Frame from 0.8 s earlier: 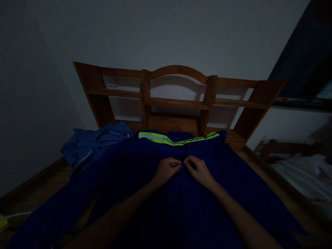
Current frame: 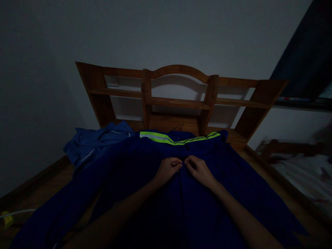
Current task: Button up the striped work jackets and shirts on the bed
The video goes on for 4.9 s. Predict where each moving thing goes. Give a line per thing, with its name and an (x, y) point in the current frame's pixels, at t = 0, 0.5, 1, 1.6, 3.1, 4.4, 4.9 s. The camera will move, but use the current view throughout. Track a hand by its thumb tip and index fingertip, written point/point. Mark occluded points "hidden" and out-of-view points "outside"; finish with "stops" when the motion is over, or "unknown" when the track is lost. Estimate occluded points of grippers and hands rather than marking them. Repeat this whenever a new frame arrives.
dark blue work jacket with reflective stripe: (179, 182) (179, 182) (179, 182) (179, 182) (179, 182) (178, 185) (178, 192)
left hand: (182, 165)/(184, 164) (181, 165)/(183, 164) (181, 165)/(183, 164) (181, 165)/(183, 164) (181, 166)/(183, 164) (180, 168)/(180, 163) (179, 185)/(183, 179)
right hand: (187, 162)/(185, 164) (188, 163)/(185, 165) (187, 163)/(185, 165) (187, 163)/(185, 165) (186, 169)/(185, 165) (198, 186)/(193, 186) (202, 215)/(191, 211)

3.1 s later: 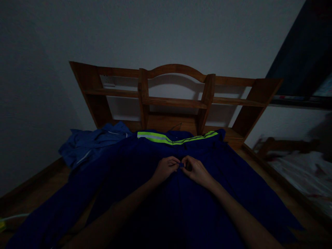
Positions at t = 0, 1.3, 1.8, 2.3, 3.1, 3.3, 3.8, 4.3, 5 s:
dark blue work jacket with reflective stripe: (177, 181) (176, 185) (176, 191) (177, 191) (178, 188) (178, 188) (179, 188) (179, 187) (176, 186)
left hand: (179, 165)/(181, 163) (178, 167)/(178, 162) (177, 184)/(181, 178) (184, 212)/(192, 199) (179, 206)/(184, 202) (181, 203)/(184, 203) (190, 199)/(195, 198) (186, 201)/(190, 198) (187, 197)/(187, 199)
right hand: (184, 169)/(183, 165) (196, 185)/(191, 186) (200, 214)/(189, 210) (203, 213)/(192, 209) (201, 214)/(188, 203) (200, 213)/(189, 201) (206, 206)/(197, 194) (197, 198)/(193, 197) (192, 198)/(193, 199)

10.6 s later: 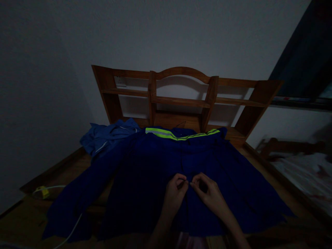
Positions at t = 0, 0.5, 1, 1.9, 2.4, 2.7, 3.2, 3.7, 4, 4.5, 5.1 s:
left hand: (187, 182)/(187, 181) (187, 182)/(187, 181) (188, 182)/(187, 181) (188, 181)/(188, 181) (188, 183)/(188, 180) (188, 182)/(188, 180) (192, 185)/(188, 179) (189, 183)/(188, 175) (176, 221)/(181, 216) (181, 226)/(188, 210) (197, 220)/(202, 219)
right hand: (193, 183)/(194, 184) (193, 183)/(194, 185) (194, 182)/(194, 184) (194, 182)/(194, 185) (195, 182)/(194, 184) (195, 181)/(194, 184) (197, 180)/(196, 183) (201, 180)/(200, 181) (202, 244)/(198, 223) (209, 231)/(201, 219) (216, 219)/(219, 214)

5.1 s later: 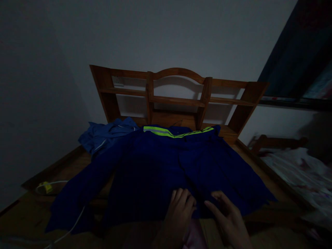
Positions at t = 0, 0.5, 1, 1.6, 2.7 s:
left hand: (192, 207)/(196, 206) (191, 205)/(194, 208) (190, 206)/(195, 205) (191, 203)/(192, 207) (190, 206)/(188, 203)
right hand: (208, 203)/(211, 200) (207, 212)/(202, 202) (204, 211)/(197, 207) (199, 209)/(195, 209) (200, 211)/(194, 205)

